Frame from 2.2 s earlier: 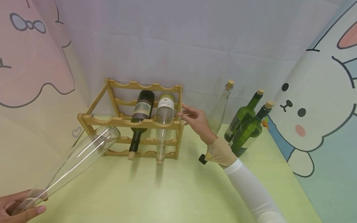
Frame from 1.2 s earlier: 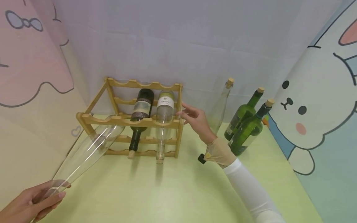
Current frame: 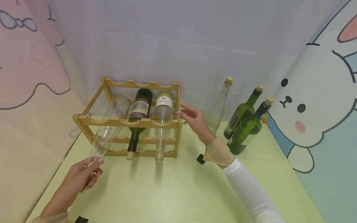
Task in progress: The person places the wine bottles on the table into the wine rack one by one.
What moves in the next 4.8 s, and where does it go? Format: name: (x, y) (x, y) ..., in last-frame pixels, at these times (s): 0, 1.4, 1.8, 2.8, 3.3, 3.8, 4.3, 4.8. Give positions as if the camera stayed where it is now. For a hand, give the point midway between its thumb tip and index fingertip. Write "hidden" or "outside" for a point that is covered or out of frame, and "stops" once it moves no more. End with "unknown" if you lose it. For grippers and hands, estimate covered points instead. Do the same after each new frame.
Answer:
clear unlabeled glass bottle: (109, 131) (114, 118) stops
left hand: (101, 163) (111, 146) (112, 143) (101, 144) (86, 139) (143, 134) (198, 146) (215, 154)
right hand: (179, 107) (178, 107) (178, 107) (192, 123) (220, 140) (248, 143) (247, 137) (239, 137)

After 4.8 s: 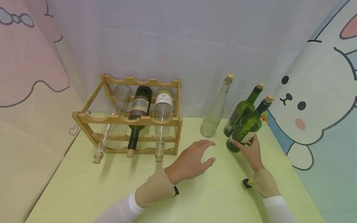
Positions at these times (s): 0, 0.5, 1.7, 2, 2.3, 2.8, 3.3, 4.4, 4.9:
green wine bottle with blue neck foil: (247, 126) (248, 127) (255, 142) (255, 146) (251, 149) (243, 159) (237, 165) (230, 169) (229, 169)
left hand: (215, 151) (212, 159) (204, 162) (206, 161) (207, 159) (205, 149) (219, 162) (211, 182) (209, 183)
right hand: (239, 135) (236, 136) (244, 154) (248, 156) (249, 159) (249, 164) (250, 165) (248, 165) (246, 166)

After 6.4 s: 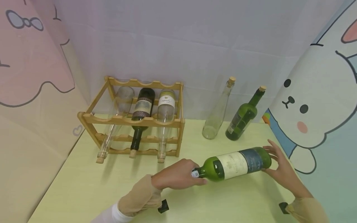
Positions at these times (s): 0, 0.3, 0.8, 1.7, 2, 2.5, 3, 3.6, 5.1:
green wine bottle with blue neck foil: (226, 166) (221, 164) (208, 151) (179, 118) (173, 112) (168, 110) (166, 111) (166, 109) (165, 100)
left hand: (200, 183) (194, 183) (184, 173) (162, 152) (161, 146) (161, 145) (160, 145) (166, 145) (168, 130)
right hand: (264, 154) (263, 152) (250, 149) (217, 144) (210, 136) (195, 121) (182, 107) stops

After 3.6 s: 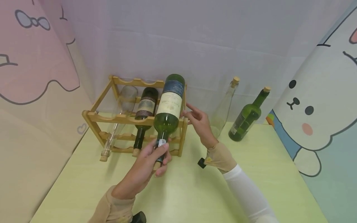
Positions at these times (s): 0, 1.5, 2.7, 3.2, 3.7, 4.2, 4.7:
green wine bottle with blue neck foil: (169, 109) (168, 100) stops
left hand: (169, 145) (171, 130) (172, 133) (162, 134) (151, 131) (214, 164) (227, 165)
right hand: (185, 108) (185, 107) (185, 107) (194, 122) (228, 137) (251, 132) (244, 127)

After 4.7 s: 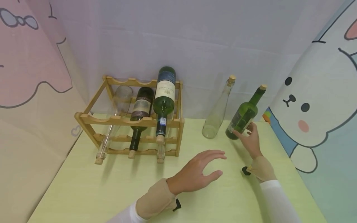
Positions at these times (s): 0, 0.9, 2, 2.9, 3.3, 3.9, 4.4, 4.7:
green wine bottle with bare neck: (244, 115) (248, 118) (251, 143) (233, 168) (229, 173) (228, 176) (228, 175) (229, 167)
left hand: (224, 165) (214, 162) (208, 155) (206, 156) (213, 174) (211, 194) (209, 191) (206, 187)
right hand: (241, 126) (236, 128) (248, 154) (246, 169) (247, 169) (248, 170) (246, 168) (249, 156)

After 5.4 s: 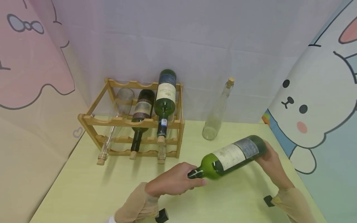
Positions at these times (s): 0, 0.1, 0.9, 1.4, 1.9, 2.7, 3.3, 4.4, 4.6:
green wine bottle with bare neck: (224, 160) (223, 158) (209, 136) (189, 122) (168, 109) (139, 105) (132, 109) (133, 109) (135, 105)
left hand: (200, 184) (199, 183) (189, 168) (177, 153) (160, 146) (139, 141) (134, 143) (130, 147) (131, 144)
right hand: (251, 146) (249, 146) (235, 142) (219, 139) (201, 128) (181, 107) stops

